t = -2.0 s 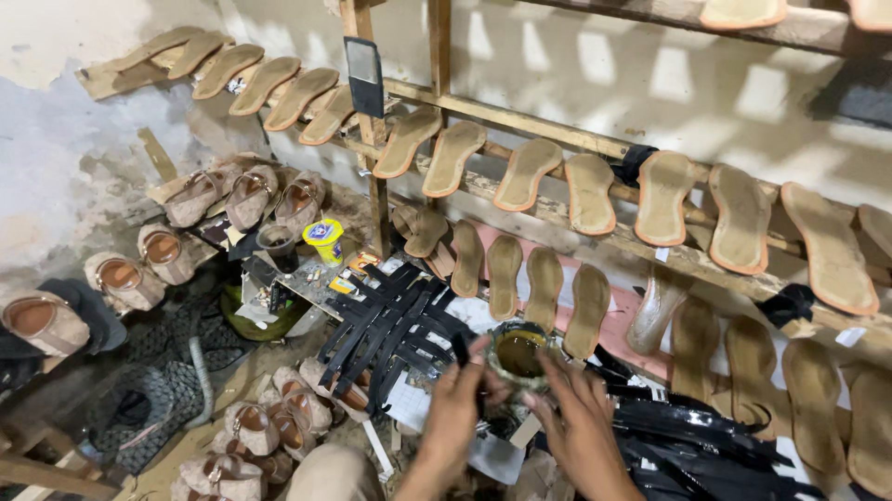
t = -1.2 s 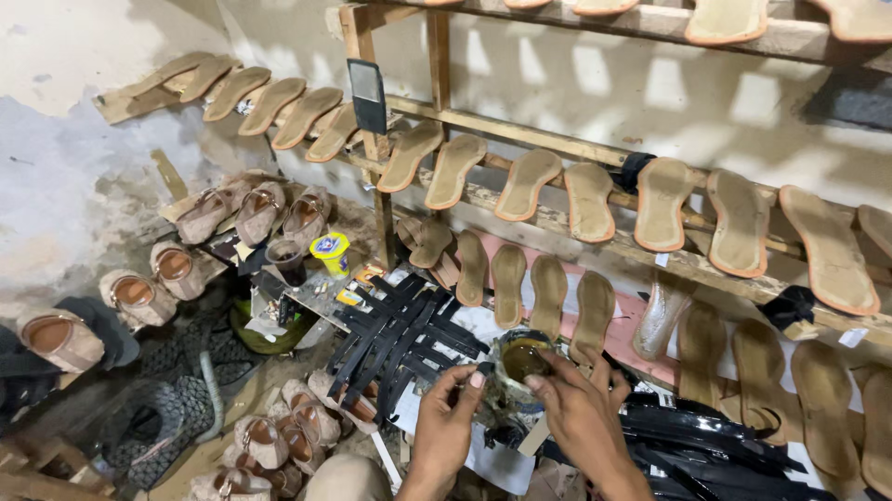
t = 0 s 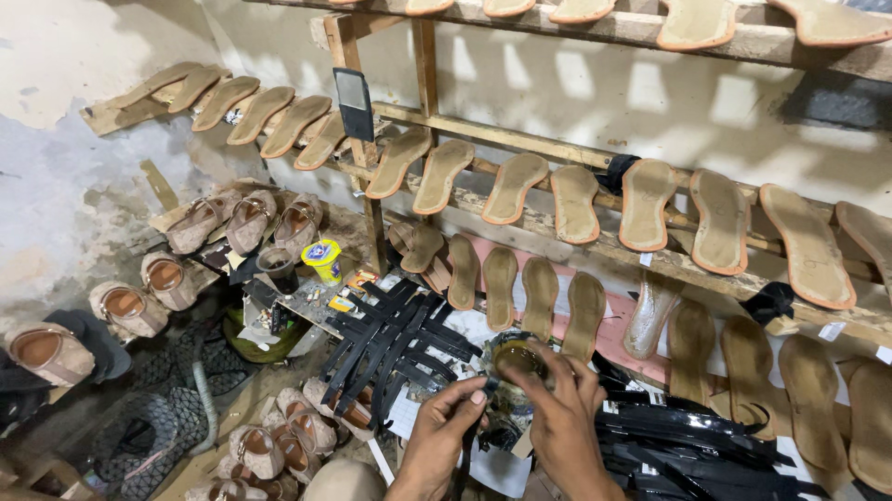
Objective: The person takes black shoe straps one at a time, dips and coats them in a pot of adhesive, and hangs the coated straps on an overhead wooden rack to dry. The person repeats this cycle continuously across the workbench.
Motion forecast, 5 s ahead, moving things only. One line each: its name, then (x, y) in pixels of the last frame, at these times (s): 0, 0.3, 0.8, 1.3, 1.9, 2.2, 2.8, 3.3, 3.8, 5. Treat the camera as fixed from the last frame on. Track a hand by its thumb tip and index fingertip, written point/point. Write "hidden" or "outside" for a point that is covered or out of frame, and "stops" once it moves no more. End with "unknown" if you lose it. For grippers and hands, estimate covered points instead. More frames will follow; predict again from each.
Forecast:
black shoe strap: (477, 411) (477, 415) (455, 401) (459, 391) (481, 374) (477, 372) (499, 417) (438, 424) (420, 440) (422, 351)
left hand: (483, 398)/(491, 382) (483, 399)/(488, 384) (405, 350)/(406, 349) (450, 399)/(440, 407) (476, 388)/(481, 374) (476, 384)/(480, 368) (509, 413)/(511, 391) (396, 367)/(387, 365) (414, 379)/(408, 377) (435, 348)/(428, 345)
right hand: (541, 402)/(504, 366) (544, 404)/(503, 372) (482, 453)/(501, 381) (508, 426)/(502, 337) (512, 390)/(516, 367) (525, 377)/(516, 362) (575, 405)/(524, 368) (499, 439)/(502, 381) (431, 444)/(460, 384) (674, 422)/(674, 362)

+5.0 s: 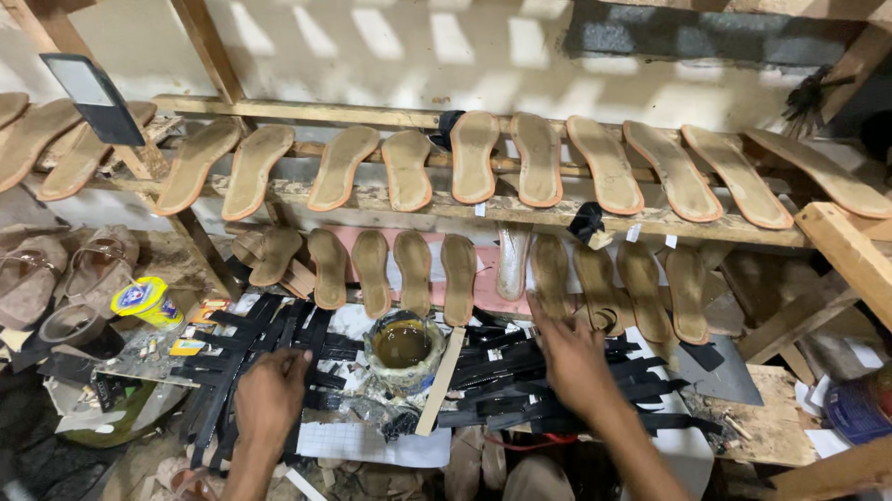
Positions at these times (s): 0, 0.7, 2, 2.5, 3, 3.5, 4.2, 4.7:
black shoe strap: hidden (510, 307) (365, 423) (380, 440) (341, 398) (300, 390) stops
left hand: (308, 356)/(301, 355) (515, 317)/(518, 316) (372, 409)/(377, 386) (394, 426)/(397, 399) (358, 396)/(367, 380) (338, 391)/(325, 381) (327, 384)/(307, 372) (325, 386)/(306, 374)
right hand: (546, 346)/(533, 294) (544, 337)/(572, 269) (411, 405)/(375, 379) (443, 394)/(383, 377) (398, 439)/(399, 369) (394, 406)/(392, 347) (388, 419)/(364, 378) (411, 415)/(377, 377)

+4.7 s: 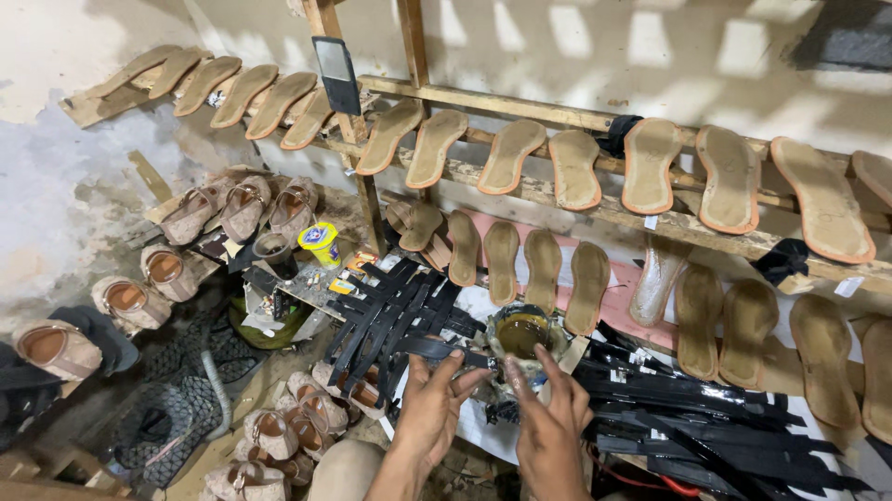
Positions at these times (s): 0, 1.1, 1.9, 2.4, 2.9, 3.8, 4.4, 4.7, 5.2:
black shoe strap: (440, 351) (473, 380) (384, 347) (381, 343) (391, 360) (371, 360) (363, 303) (376, 339) (386, 341)
left hand: (458, 355)/(442, 339) (490, 460)/(479, 429) (373, 345)/(360, 338) (376, 344)/(351, 336) (369, 344)/(365, 345) (388, 370)/(362, 366) (354, 323)/(354, 310) (361, 341)/(370, 339) (367, 330)/(373, 329)
right hand: (528, 407)/(508, 362) (475, 404)/(495, 333) (482, 429)/(493, 374) (489, 449)/(491, 407) (591, 424)/(601, 371) (592, 432)/(604, 388) (563, 444)/(570, 386) (536, 444)/(541, 384) (555, 463)/(561, 405)

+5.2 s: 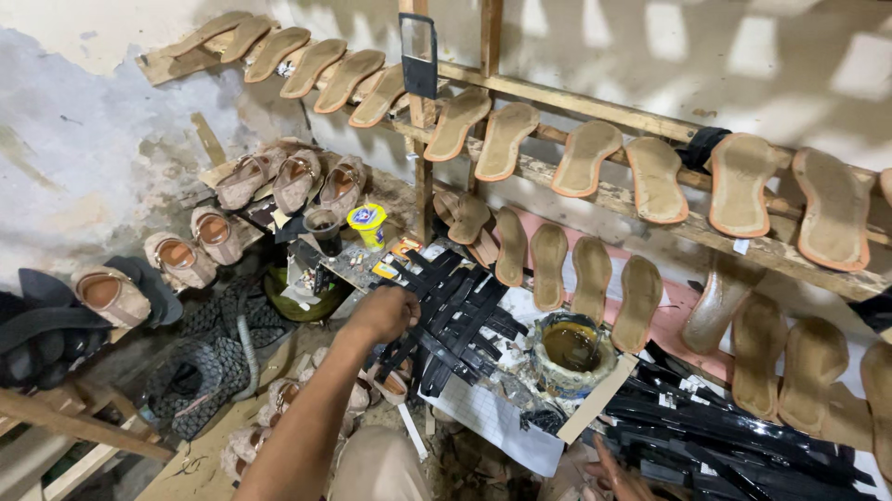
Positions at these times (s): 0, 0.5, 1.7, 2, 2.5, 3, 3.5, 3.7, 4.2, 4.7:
black shoe strap: (425, 331) (417, 350) (395, 350) (378, 352) (431, 345) (430, 297) (433, 296) (432, 299) (439, 310) (439, 310)
left hand: (407, 318)/(414, 318) (415, 309)/(412, 298) (413, 356)/(397, 362) (382, 348)/(374, 349) (406, 313)/(387, 304) (415, 281)/(389, 276) (403, 280)/(403, 287) (395, 281)/(391, 290) (448, 375)/(443, 347) (485, 379)/(481, 360)
right hand: (581, 479)/(593, 421) (591, 486)/(604, 429) (527, 476)/(527, 425) (516, 476)/(527, 426) (477, 409)/(497, 356) (451, 333)/(455, 280) (462, 329)/(460, 279) (463, 329)/(461, 283) (514, 435)/(519, 392) (711, 444)/(728, 394)

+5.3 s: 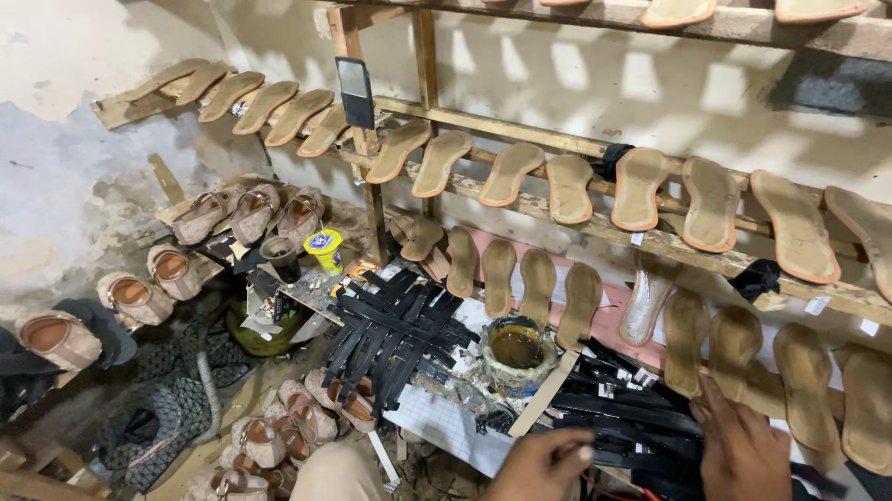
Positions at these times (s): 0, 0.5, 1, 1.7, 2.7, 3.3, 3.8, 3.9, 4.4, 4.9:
black shoe strap: (613, 448) (443, 387) (436, 408) (482, 416) (413, 363) (402, 344) (407, 351) (405, 352) (409, 356) (387, 357)
left hand: (585, 456)/(586, 439) (437, 351)/(446, 326) (437, 397)/(443, 387) (484, 422)/(491, 396) (452, 383)/(456, 371) (435, 348)/(415, 333) (439, 355)/(419, 340) (441, 357)/(422, 341) (440, 362)/(424, 346) (444, 375)/(422, 349)
right hand: (694, 415)/(706, 379) (535, 440)/(548, 383) (519, 347)/(527, 343) (549, 416)/(498, 382) (476, 415)/(483, 353) (477, 396)/(475, 357) (504, 414)/(471, 371) (504, 424)/(471, 374) (514, 421)/(480, 371) (516, 416)/(484, 372)

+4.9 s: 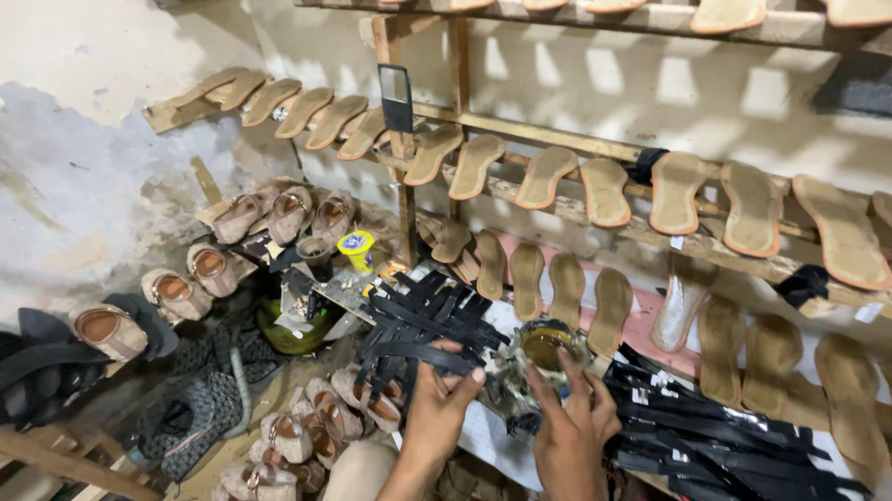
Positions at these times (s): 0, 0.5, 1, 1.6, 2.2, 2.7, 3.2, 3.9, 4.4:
black shoe strap: (425, 355) (489, 395) (475, 401) (420, 360) (423, 309) (416, 365) (419, 364) (422, 348) (418, 346)
left hand: (481, 374)/(459, 348) (508, 465)/(503, 426) (465, 397)/(465, 383) (405, 356)/(397, 335) (376, 356)/(369, 340) (417, 367)/(421, 366) (407, 363)/(409, 356) (398, 343)/(398, 338) (410, 346)/(405, 343)
right hand: (552, 418)/(521, 372) (503, 410)/(526, 345) (495, 429)/(514, 361) (442, 391)/(462, 339) (438, 322)/(453, 280) (435, 382)/(442, 329) (527, 448)/(536, 404) (535, 467)/(542, 427) (524, 424)/(529, 387)

